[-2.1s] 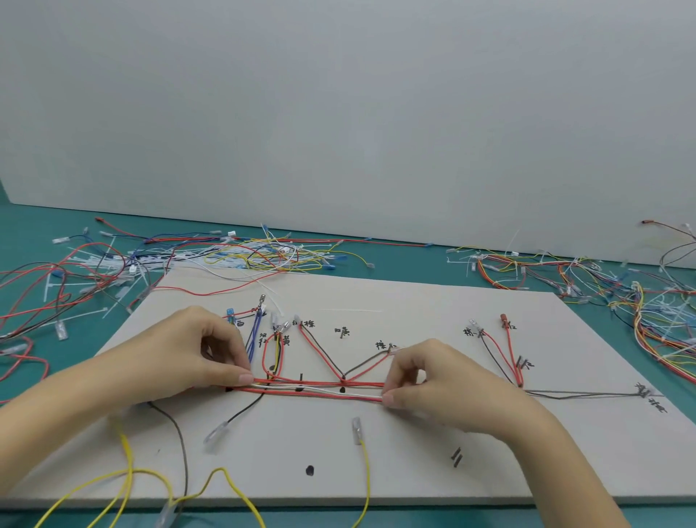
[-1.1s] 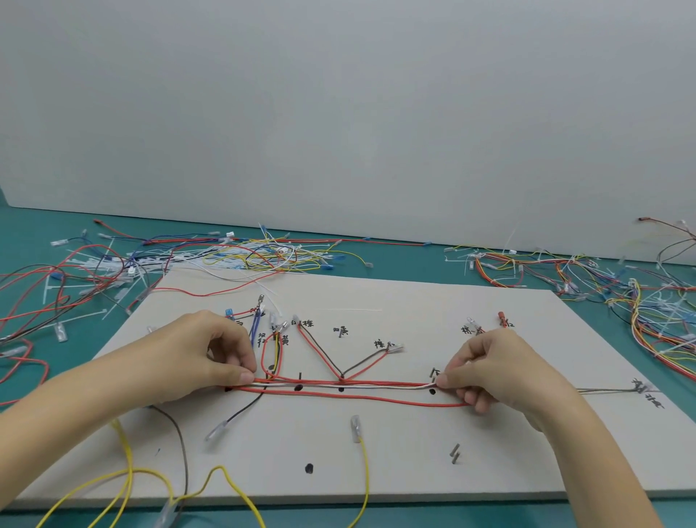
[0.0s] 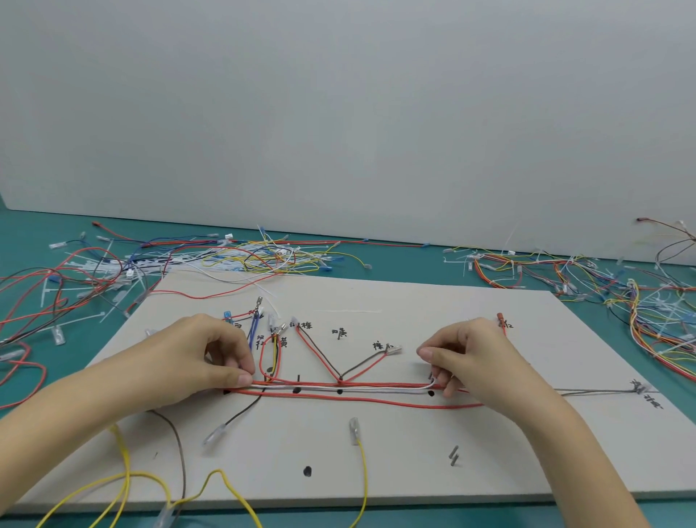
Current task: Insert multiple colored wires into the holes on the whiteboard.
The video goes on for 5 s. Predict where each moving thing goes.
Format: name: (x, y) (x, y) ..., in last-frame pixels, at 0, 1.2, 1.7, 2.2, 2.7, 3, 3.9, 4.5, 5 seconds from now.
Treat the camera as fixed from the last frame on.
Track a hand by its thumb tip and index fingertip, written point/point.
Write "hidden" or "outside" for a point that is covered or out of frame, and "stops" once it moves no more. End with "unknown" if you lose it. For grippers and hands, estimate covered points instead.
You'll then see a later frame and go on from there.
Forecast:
white wire: (326, 388) (324, 386) (323, 386) (326, 388) (324, 386) (325, 386) (355, 386) stops
left hand: (251, 382)/(251, 379) (252, 381)/(254, 376) (252, 380)/(255, 375) (253, 379)/(253, 375) (252, 379)/(251, 375) (255, 380)/(250, 372) (246, 436)/(244, 408) (264, 342)/(256, 347) (261, 338)/(253, 342)
right hand: (427, 353)/(421, 363) (413, 359)/(431, 365) (435, 364)/(436, 379) (424, 383)/(426, 379) (423, 386)/(428, 383) (422, 389)/(425, 380) (404, 343)/(399, 349) (263, 380)/(289, 399) (184, 402)/(209, 450)

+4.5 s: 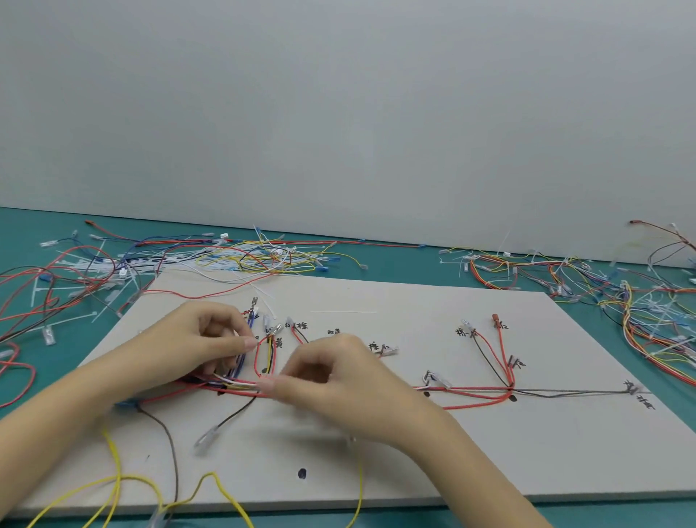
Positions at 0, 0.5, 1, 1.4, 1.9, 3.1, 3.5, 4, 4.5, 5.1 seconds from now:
long yellow wire with clear connectors: (211, 474) (211, 474) (266, 495) (299, 325) (375, 270) (430, 337) (433, 332) (390, 310) (337, 313) (335, 350)
left hand: (259, 343)/(251, 347) (255, 338)/(247, 342) (251, 348)/(245, 351) (250, 338)/(262, 363) (224, 328)/(199, 353) (323, 392)/(336, 389) (341, 375)/(337, 383) (340, 375)/(334, 377) (346, 376)/(339, 382) (328, 352)/(329, 368)
right hand: (257, 381)/(284, 400) (176, 403)/(202, 452) (219, 440)/(220, 458) (310, 323)/(294, 317) (401, 274)/(391, 258) (461, 359)/(443, 364) (450, 342)/(437, 346) (401, 310)/(398, 299) (353, 297)/(345, 292) (318, 309)/(298, 309)

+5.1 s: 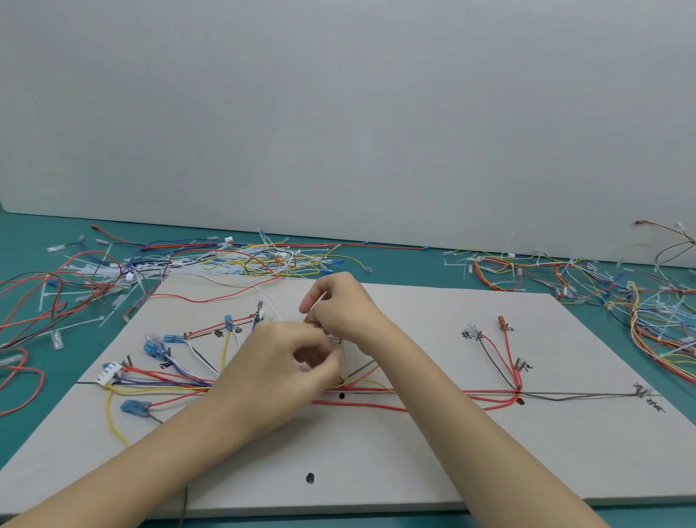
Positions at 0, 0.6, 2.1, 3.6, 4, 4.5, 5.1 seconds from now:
long yellow wire with clear connectors: (341, 354) (309, 339) (320, 382) (365, 437) (382, 421) (400, 414) (361, 423)
left hand: (334, 356)/(336, 372) (293, 315)/(309, 324) (323, 376)/(319, 388) (359, 388)/(345, 380) stops
right hand: (324, 312)/(304, 312) (323, 313)/(305, 298) (336, 367)/(315, 366) (382, 446)/(374, 453) (418, 369)/(435, 403) (453, 374)/(457, 379) (359, 424)/(342, 408)

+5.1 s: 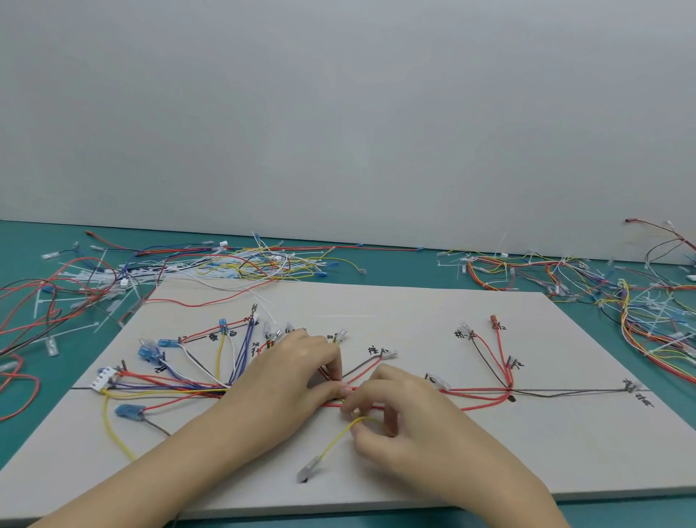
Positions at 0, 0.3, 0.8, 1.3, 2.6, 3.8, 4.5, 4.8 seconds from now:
long yellow wire with clear connectors: (353, 422) (373, 447) (416, 447) (409, 454) (333, 434) (381, 367) (381, 368) (392, 363)
white wiring board: (352, 393) (352, 393) (352, 393) (352, 393) (284, 376) stops
left hand: (354, 384)/(337, 381) (357, 386)/(336, 382) (356, 386)/(337, 383) (353, 383)/(332, 385) (281, 371)/(264, 368) (291, 373)/(293, 374) (326, 368)/(331, 373) (384, 362)/(394, 332)
right hand: (351, 423)/(335, 408) (382, 349)/(369, 368) (407, 360)/(432, 374) (419, 377)/(421, 381) (350, 357)/(353, 359) (533, 326)/(531, 332) (537, 330)/(549, 331) (545, 314)/(561, 317)

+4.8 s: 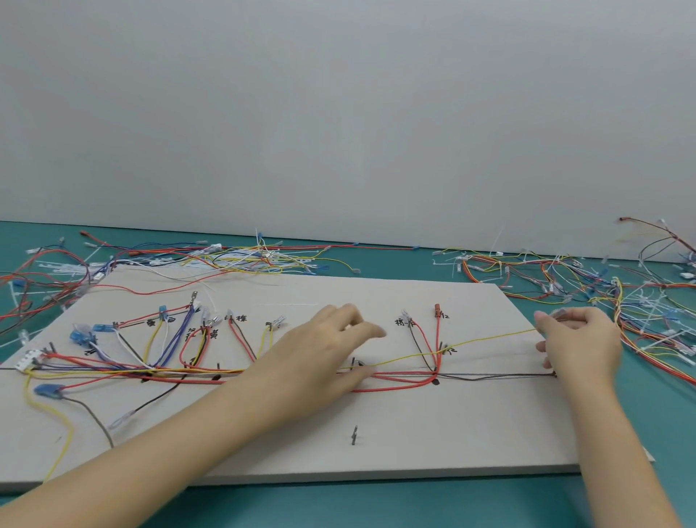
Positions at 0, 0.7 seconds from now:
long yellow wire with clear connectors: (386, 361) (334, 372)
left hand: (376, 360)/(387, 330) (459, 353)/(458, 360)

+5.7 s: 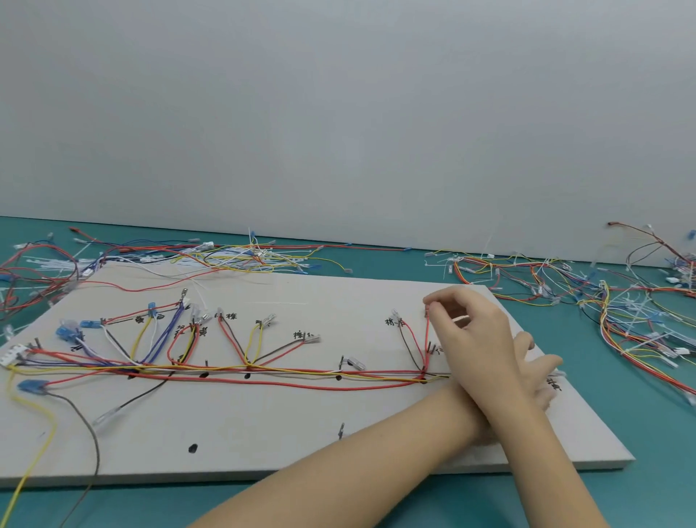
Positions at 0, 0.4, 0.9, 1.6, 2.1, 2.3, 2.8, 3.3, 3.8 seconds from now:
white wiring board: (265, 372) (265, 372) (265, 372) (266, 372) (267, 373) (282, 376) (361, 379) stops
yellow wire: (53, 430) (53, 430) (53, 430) (53, 430) (53, 430) (53, 430) (53, 430) (53, 430) (171, 449)
right hand: (435, 306)/(422, 304) (446, 300)/(435, 299) (422, 337)/(427, 342) (339, 346)/(359, 363) (341, 351)/(356, 355) (355, 353)/(371, 355) (423, 354)/(447, 363) (429, 332)/(439, 349) (425, 327)/(428, 344)

